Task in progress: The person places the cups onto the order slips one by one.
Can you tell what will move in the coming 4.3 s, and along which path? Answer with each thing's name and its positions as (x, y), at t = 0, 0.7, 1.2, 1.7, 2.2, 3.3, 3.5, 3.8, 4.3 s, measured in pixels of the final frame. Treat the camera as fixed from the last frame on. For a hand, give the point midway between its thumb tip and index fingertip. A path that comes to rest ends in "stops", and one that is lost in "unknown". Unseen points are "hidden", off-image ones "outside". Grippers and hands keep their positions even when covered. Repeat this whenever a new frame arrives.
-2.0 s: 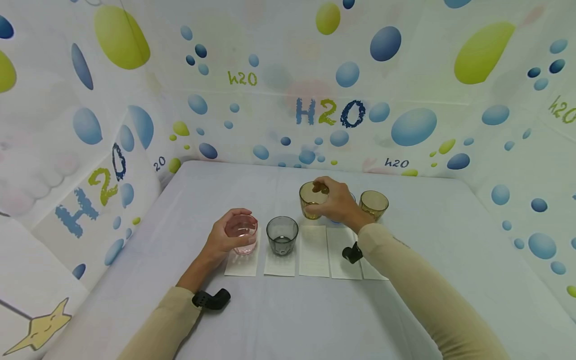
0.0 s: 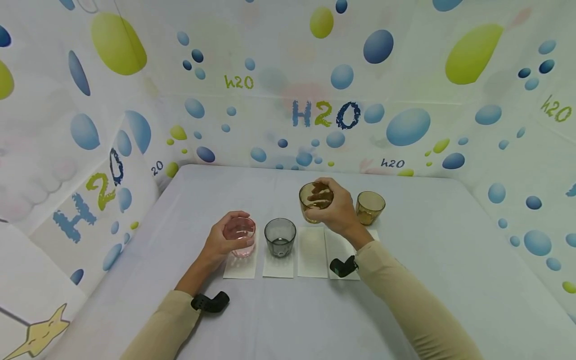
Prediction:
amber glass cup: (315, 203) (315, 213) (314, 218) (313, 223) (313, 229) (316, 235) stops
right hand: (299, 197) (300, 208) (298, 214) (298, 221) (298, 226) (300, 231) stops

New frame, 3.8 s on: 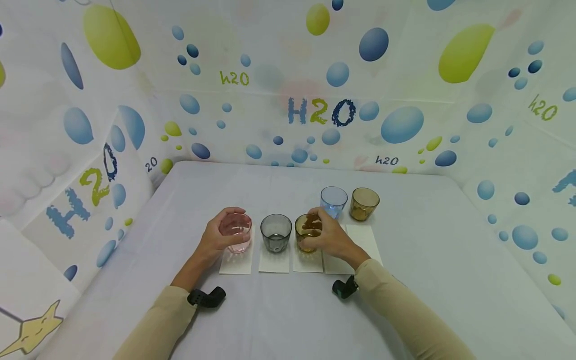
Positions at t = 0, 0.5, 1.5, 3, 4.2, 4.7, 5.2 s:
right hand: (294, 229) (294, 229) (299, 225) (321, 201) stops

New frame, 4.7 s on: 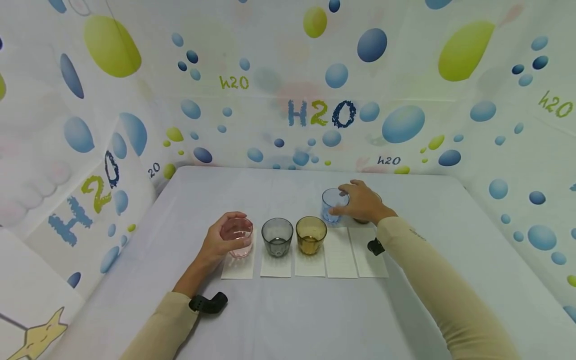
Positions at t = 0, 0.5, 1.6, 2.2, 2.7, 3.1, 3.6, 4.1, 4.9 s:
blue glass cup: (334, 206) (334, 206) (334, 201) (335, 194) (336, 191) (332, 187) (334, 189) (337, 194) (343, 205)
right hand: (324, 200) (325, 201) (323, 197) (323, 189) (323, 185) (318, 182) (320, 181) (324, 188) (330, 199)

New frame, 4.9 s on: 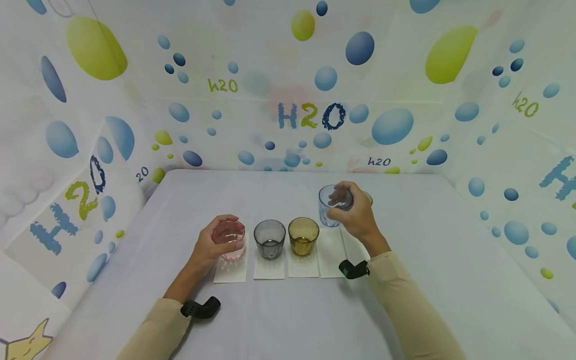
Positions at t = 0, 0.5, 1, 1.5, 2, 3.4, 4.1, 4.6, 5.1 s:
blue glass cup: (334, 205) (334, 213) (334, 219) (334, 225) (334, 231) (334, 238) stops
right hand: (322, 200) (322, 208) (323, 215) (321, 221) (322, 226) (322, 233) (322, 233) (323, 231) (336, 214)

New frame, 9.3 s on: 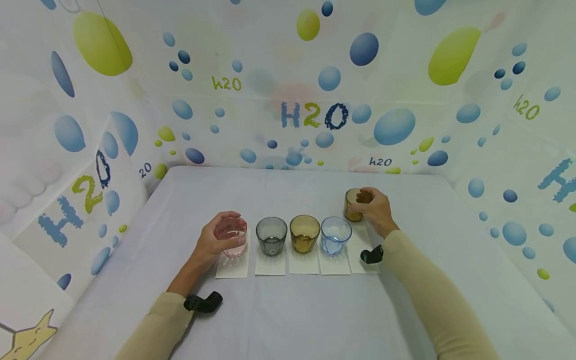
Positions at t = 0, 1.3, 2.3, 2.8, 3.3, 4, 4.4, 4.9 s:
amber glass cup: (357, 204) (357, 201) (360, 197) (364, 200) (366, 200) (368, 204) (369, 207) (372, 212)
right hand: (344, 199) (343, 194) (347, 189) (350, 192) (353, 193) (355, 197) (356, 201) (359, 207)

